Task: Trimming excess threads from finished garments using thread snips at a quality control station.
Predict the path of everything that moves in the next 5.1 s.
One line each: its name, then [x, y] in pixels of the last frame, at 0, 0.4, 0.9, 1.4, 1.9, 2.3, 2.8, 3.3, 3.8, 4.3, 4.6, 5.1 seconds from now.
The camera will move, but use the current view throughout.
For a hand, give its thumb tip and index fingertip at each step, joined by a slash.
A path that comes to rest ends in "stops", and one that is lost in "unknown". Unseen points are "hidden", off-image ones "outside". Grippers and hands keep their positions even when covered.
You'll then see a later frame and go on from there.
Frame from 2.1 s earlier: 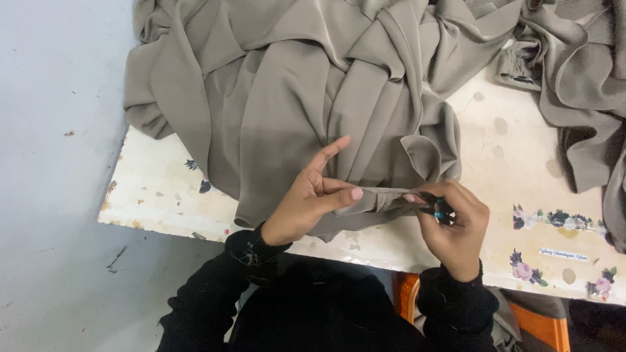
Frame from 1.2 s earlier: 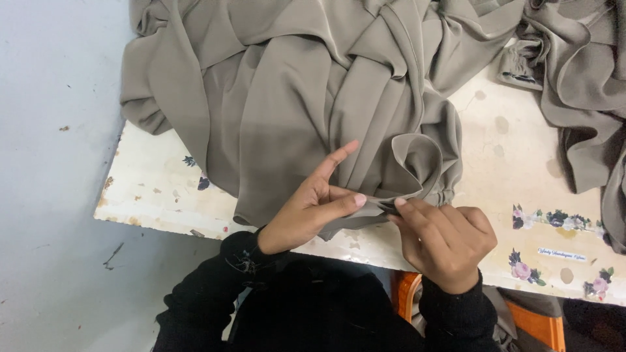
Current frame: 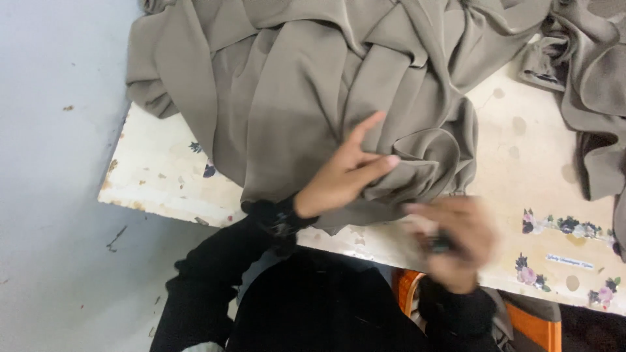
black and teal thread snips: [438, 242] [397, 238] [354, 197] [616, 176] [576, 165] [528, 153] [599, 159] [527, 170] [464, 128] [418, 131] [399, 128] [389, 128]
taupe garment with elastic waistband: [386, 103] [387, 94] [396, 90] [393, 83] [395, 87] [395, 70] [389, 68] [354, 79] [342, 59] [345, 63] [344, 65] [344, 70]
left hand: [387, 160]/[381, 115] [387, 118]/[375, 86] [398, 83]/[402, 72] [388, 83]/[396, 70] [388, 81]/[393, 70] [429, 115]/[438, 86] [331, 179]/[311, 166] [162, 155]/[154, 182] [396, 145]/[367, 137] [374, 128]/[343, 121] [379, 133]/[348, 124] [375, 137]/[347, 124]
right hand: [406, 223]/[412, 217] [386, 252]/[374, 212] [357, 198]/[333, 178] [619, 182]/[602, 195] [305, 207]/[301, 203] [479, 136]/[531, 83] [541, 141]/[541, 138] [473, 160]/[478, 157] [418, 122]/[420, 120] [401, 129]/[410, 113] [392, 128]/[392, 116] [398, 125]/[393, 122]

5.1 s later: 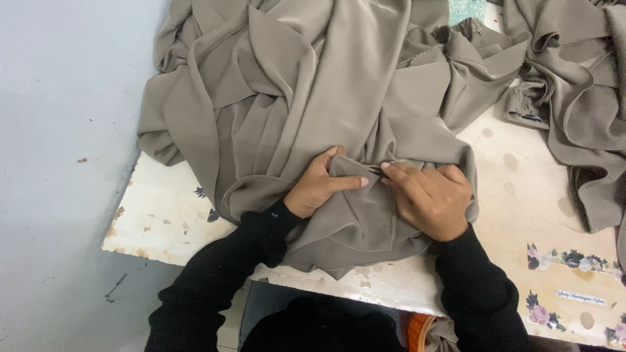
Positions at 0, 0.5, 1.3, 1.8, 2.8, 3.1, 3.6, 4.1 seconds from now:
black and teal thread snips: [381, 173] [396, 182] [399, 175] [383, 177] [398, 177] [392, 180] [384, 180] [376, 182]
left hand: [370, 182]/[343, 170] [372, 186]/[347, 174] [367, 187]/[336, 179] [367, 193]/[337, 181] [354, 169]/[355, 154] [360, 175]/[362, 153] [356, 171]/[365, 148] [358, 175]/[370, 144]
right hand: [391, 170]/[385, 167] [384, 184]/[384, 166] [391, 174]/[395, 164] [389, 173]/[388, 172] [390, 178]/[397, 168] [385, 179]/[391, 170] [389, 179]/[393, 175] [383, 180]/[382, 177]

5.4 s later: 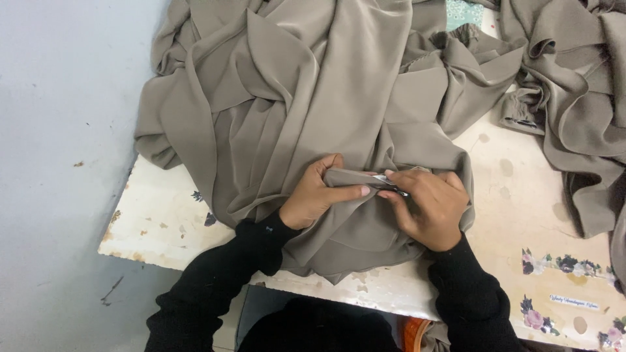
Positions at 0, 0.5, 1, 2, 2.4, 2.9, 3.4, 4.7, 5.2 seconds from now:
black and teal thread snips: [390, 186] [375, 184] [418, 184] [380, 184] [383, 185] [385, 185] [381, 185] [377, 190] [372, 191]
left hand: [369, 192]/[339, 184] [369, 198]/[341, 190] [366, 189]/[335, 183] [366, 199]/[336, 186] [354, 183]/[350, 163] [344, 174]/[351, 154] [350, 178]/[359, 156] [351, 183]/[370, 157] [357, 188]/[376, 164]
right hand: [382, 185]/[388, 178] [388, 182]/[383, 183] [399, 178]/[399, 178] [390, 180]/[387, 180] [391, 181]/[388, 179] [393, 183]/[389, 181] [385, 185]/[386, 179] [384, 187]/[381, 181] [387, 187]/[379, 187]

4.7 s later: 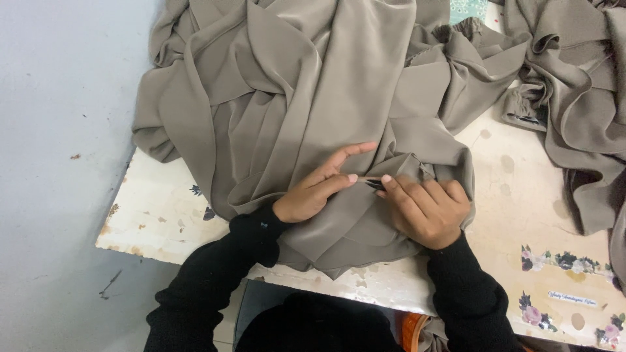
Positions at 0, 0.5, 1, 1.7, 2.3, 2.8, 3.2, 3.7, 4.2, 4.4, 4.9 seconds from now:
black and teal thread snips: [378, 186] [373, 186] [372, 187] [432, 187] [481, 187] [462, 186] [413, 180] [403, 185] [398, 187] stops
taupe garment with elastic waistband: [345, 125] [345, 126] [344, 127] [346, 126] [354, 120] stops
left hand: [352, 179]/[371, 152] [358, 183]/[377, 159] [365, 189]/[382, 165] [329, 171]/[327, 169] [356, 184]/[363, 184] [372, 166]/[332, 177] [355, 164]/[346, 159] [363, 175]/[360, 158] [378, 183]/[368, 150] stops
right hand: [385, 183]/[382, 177] [388, 183]/[380, 183] [391, 181]/[381, 185] [413, 182]/[414, 182] [446, 175]/[461, 197] [428, 180]/[442, 196] [408, 181]/[416, 165] [402, 183]/[405, 178] [403, 182]/[405, 180] [403, 184]/[403, 184] [415, 189]/[405, 191]

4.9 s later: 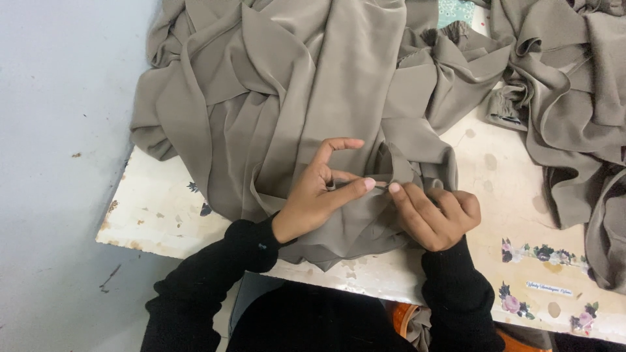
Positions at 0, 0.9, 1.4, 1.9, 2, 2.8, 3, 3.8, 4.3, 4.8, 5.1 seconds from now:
black and teal thread snips: [385, 189] [564, 159] [578, 235] [572, 180] [571, 171] [484, 130] [466, 122] [565, 155] [448, 173] [420, 185] [414, 207]
taupe garment with elastic waistband: [344, 119] [364, 135] [357, 127] [357, 127] [359, 132] [348, 103] [335, 107] [346, 74] [338, 115] [346, 127] [339, 120]
left hand: [364, 183]/[359, 146] [322, 183]/[322, 184] [352, 173]/[352, 168] [310, 149]/[316, 148] [316, 155]/[325, 153] [196, 122]/[199, 118] [194, 105]/[198, 110] [129, 23]/[112, 15] [217, 96]/[170, 81] [291, 151]/[308, 136] [212, 106]/[256, 92]
right hand: [401, 186]/[392, 188] [550, 148]/[565, 151] [535, 214]/[542, 213] [548, 161]/[575, 143] [516, 155]/[538, 136] [560, 44]/[566, 53] [447, 120]/[448, 105] [533, 139]/[534, 141] [417, 166]/[427, 182] [386, 179]/[390, 150] [403, 216]/[403, 182]

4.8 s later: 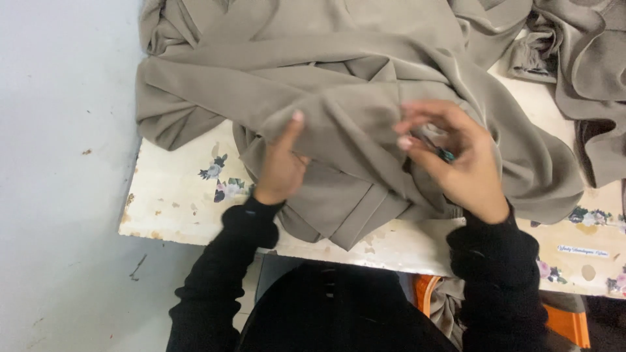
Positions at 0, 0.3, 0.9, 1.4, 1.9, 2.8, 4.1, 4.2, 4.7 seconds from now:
black and teal thread snips: [436, 149] [431, 174] [480, 186] [438, 116] [471, 160] [414, 295] [444, 100] [446, 93] [468, 108]
taupe garment with elastic waistband: [352, 93] [344, 87] [344, 102] [351, 98] [353, 102] [359, 155] [358, 206] [365, 195] [362, 191]
left hand: [296, 126]/[313, 108] [208, 85]/[252, 64] [119, 137]/[118, 106] [305, 151]/[292, 132] [378, 184]/[365, 130] [291, 146]/[343, 95] [438, 176]/[444, 147] [426, 145]/[416, 94] [342, 105]/[341, 80]
right hand: [398, 146]/[402, 114] [420, 184]/[418, 148] [446, 181]/[448, 203] [412, 120]/[412, 120] [422, 142]/[430, 133] [432, 295]/[398, 297] [416, 91]/[391, 105] [434, 89]/[406, 97] [428, 119]/[432, 100]

